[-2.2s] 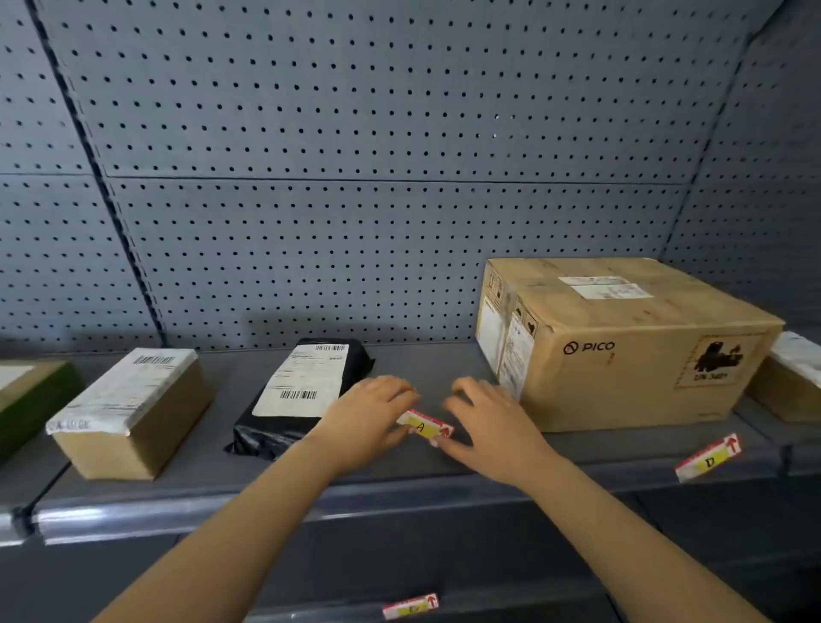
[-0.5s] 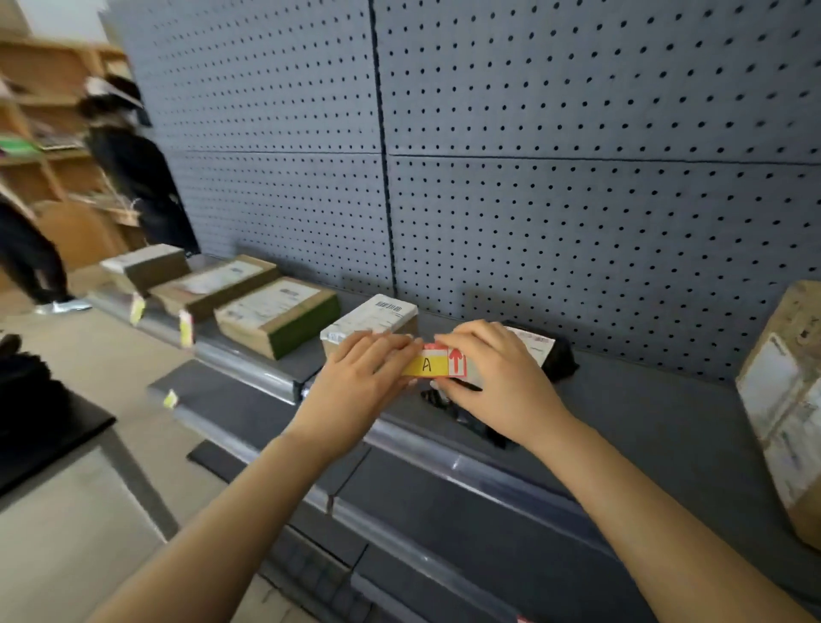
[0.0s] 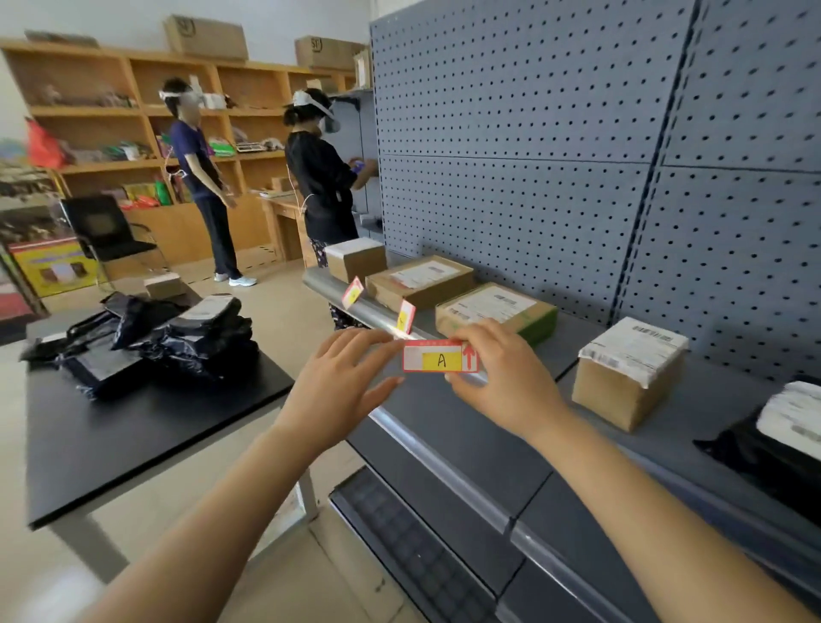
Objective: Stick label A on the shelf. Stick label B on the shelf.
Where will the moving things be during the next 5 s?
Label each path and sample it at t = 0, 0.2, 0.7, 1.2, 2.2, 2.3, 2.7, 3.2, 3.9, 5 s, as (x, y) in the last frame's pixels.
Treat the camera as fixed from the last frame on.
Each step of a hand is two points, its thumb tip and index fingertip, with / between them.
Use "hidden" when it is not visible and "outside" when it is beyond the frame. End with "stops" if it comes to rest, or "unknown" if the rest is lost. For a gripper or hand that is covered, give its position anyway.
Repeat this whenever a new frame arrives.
red and yellow label A: (440, 357) (371, 336) (323, 289) (325, 263) (329, 271) (328, 271) (324, 278) (324, 278) (328, 286) (329, 287)
left hand: (399, 374)/(397, 343) (325, 354)/(327, 324) (288, 303)/(289, 283) (298, 271)/(299, 259) (316, 293)/(323, 278) (318, 293)/(322, 278) (316, 294)/(322, 282) (314, 291)/(323, 286) (313, 293)/(321, 287) (317, 353)/(324, 344)
right hand: (451, 375)/(451, 341) (379, 352)/(381, 322) (327, 300)/(329, 279) (327, 270)/(329, 254) (331, 280)/(335, 264) (330, 280)/(335, 264) (329, 286)/(330, 269) (330, 285)/(328, 270) (336, 294)/(332, 280) (337, 361)/(336, 357)

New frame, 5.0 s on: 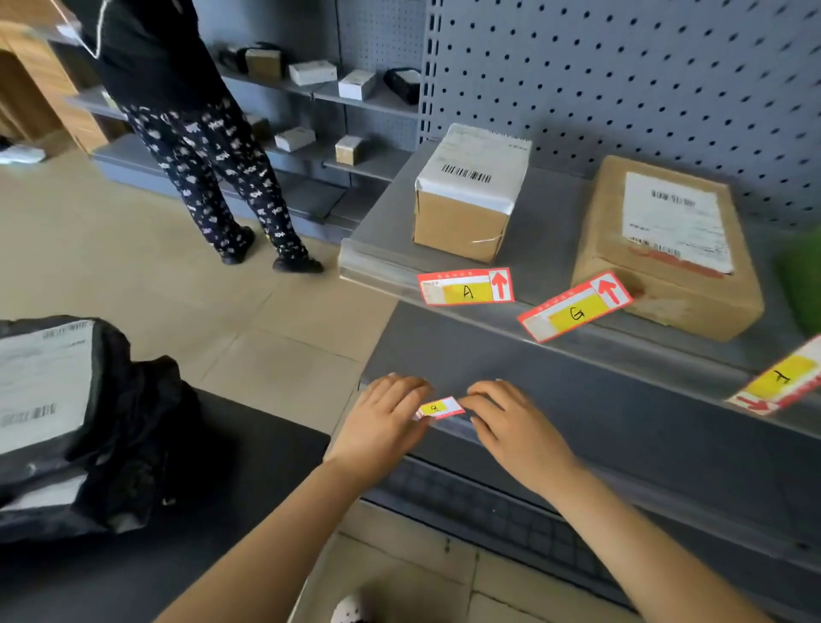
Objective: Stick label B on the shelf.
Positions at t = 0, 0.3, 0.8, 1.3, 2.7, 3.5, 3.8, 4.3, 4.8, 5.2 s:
red and yellow label B: (437, 409) (440, 409) (439, 407) (464, 397) (804, 448) (749, 307) (762, 283) (735, 296) (732, 334) (711, 342)
left hand: (428, 413)/(429, 387) (426, 428)/(426, 398) (429, 424)/(430, 391) (437, 419)/(450, 383) (779, 482)/(808, 407) (746, 280)/(738, 259) (782, 281)/(789, 213) (715, 297)/(724, 247) (629, 377)/(631, 338) (599, 375)/(630, 332)
right hand: (478, 417)/(465, 405) (467, 423)/(454, 401) (461, 404)/(452, 399) (487, 403)/(477, 392) outside (791, 289)/outside (808, 290)/(807, 258) (759, 326)/(768, 258) (768, 361)/(761, 310) (749, 365)/(730, 319)

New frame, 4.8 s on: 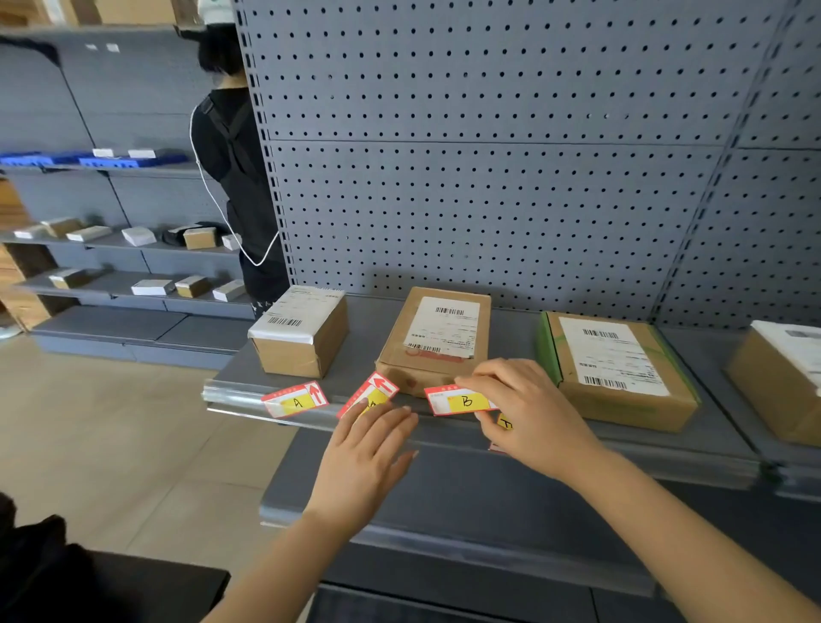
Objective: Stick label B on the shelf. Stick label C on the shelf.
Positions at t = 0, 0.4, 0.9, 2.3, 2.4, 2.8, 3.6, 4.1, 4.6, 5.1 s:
red and yellow label B: (462, 399) (454, 407) (448, 400) (456, 415) stops
left hand: (413, 445)/(409, 415) (404, 449)/(415, 411) (409, 453)/(414, 417) (471, 482)/(474, 449) (490, 483)/(494, 451) (668, 516)/(669, 472) outside outside outside outside
right hand: (483, 414)/(461, 381) (476, 419)/(451, 390) (473, 411)/(447, 385) (556, 459)/(541, 427) (571, 467)/(556, 435) (729, 535)/(718, 497) outside outside outside outside

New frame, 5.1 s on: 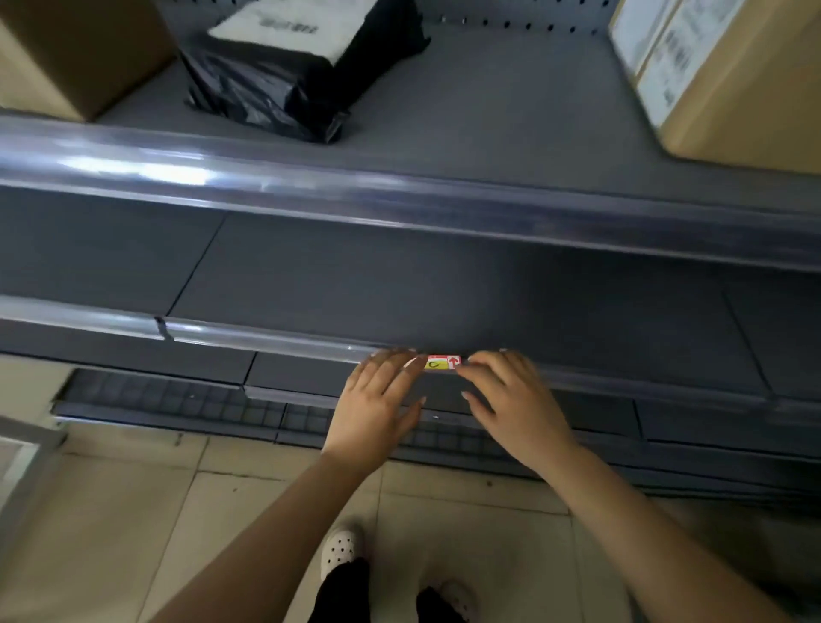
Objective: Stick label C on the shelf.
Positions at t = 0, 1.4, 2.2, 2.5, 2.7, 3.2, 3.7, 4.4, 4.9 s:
red and yellow label C: (439, 364) (435, 357) (104, 393) outside outside outside outside outside outside
left hand: (422, 395)/(421, 357) (411, 374)/(407, 333) (82, 421)/(56, 347) outside outside outside outside outside outside
right hand: (471, 393)/(463, 367) (455, 350)/(449, 336) (105, 431)/(106, 343) outside outside outside outside outside outside

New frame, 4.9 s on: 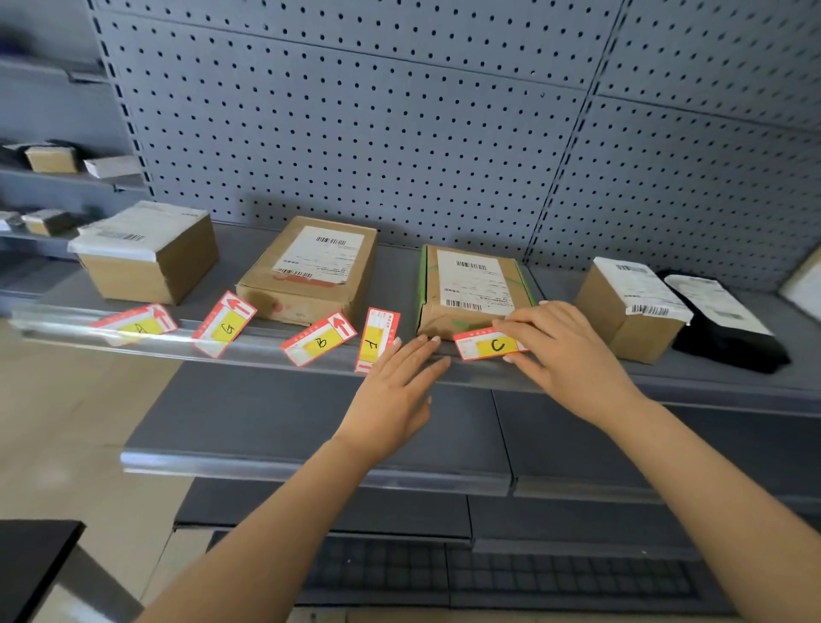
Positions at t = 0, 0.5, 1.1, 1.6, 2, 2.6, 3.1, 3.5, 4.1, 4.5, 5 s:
red and yellow label C: (491, 343) (498, 343) (490, 347) (487, 344) (489, 343) (487, 374) (485, 368) (474, 369) (484, 367) stops
left hand: (423, 397)/(441, 358) (416, 396)/(441, 361) (408, 383)/(442, 348) (440, 376)/(435, 357) (439, 375)/(436, 363) (438, 376)/(437, 363) (437, 379)/(435, 364) (431, 379)/(429, 352) (423, 398)/(423, 362) (659, 489)/(667, 438) outside
right hand: (511, 355)/(500, 321) (517, 355)/(506, 322) (510, 356)/(499, 326) (507, 351)/(495, 322) (509, 349)/(497, 321) (503, 373)/(496, 364) (500, 365)/(488, 356) (479, 364)/(473, 361) (475, 399)/(471, 371) (710, 504)/(714, 465) outside

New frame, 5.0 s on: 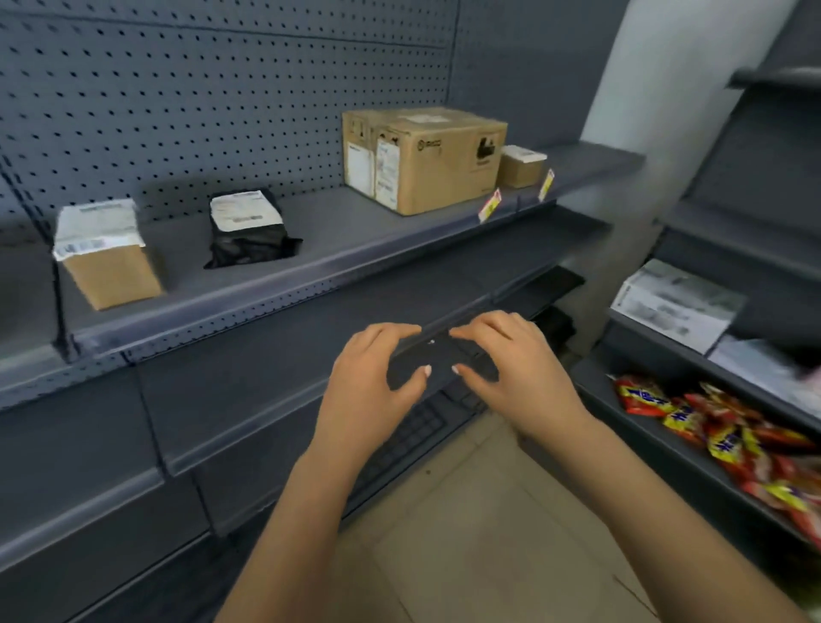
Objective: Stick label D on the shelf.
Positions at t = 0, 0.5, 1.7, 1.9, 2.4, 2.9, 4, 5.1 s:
red and yellow label D: (490, 206) (490, 206) (491, 205) (486, 210) (491, 189) (456, 218) (63, 363) (87, 298)
left hand: (427, 367)/(422, 328) (508, 295)/(506, 268) (491, 213)/(482, 200) (491, 220)/(478, 205) (487, 206)/(478, 186) (457, 226)/(444, 214) (56, 442)/outside outside
right hand: (457, 369)/(454, 333) (528, 302)/(527, 275) (497, 207)/(488, 194) (492, 207)/(483, 199) (499, 179)/(494, 174) (463, 209)/(455, 200) (95, 369)/(54, 338) (109, 316)/(91, 277)

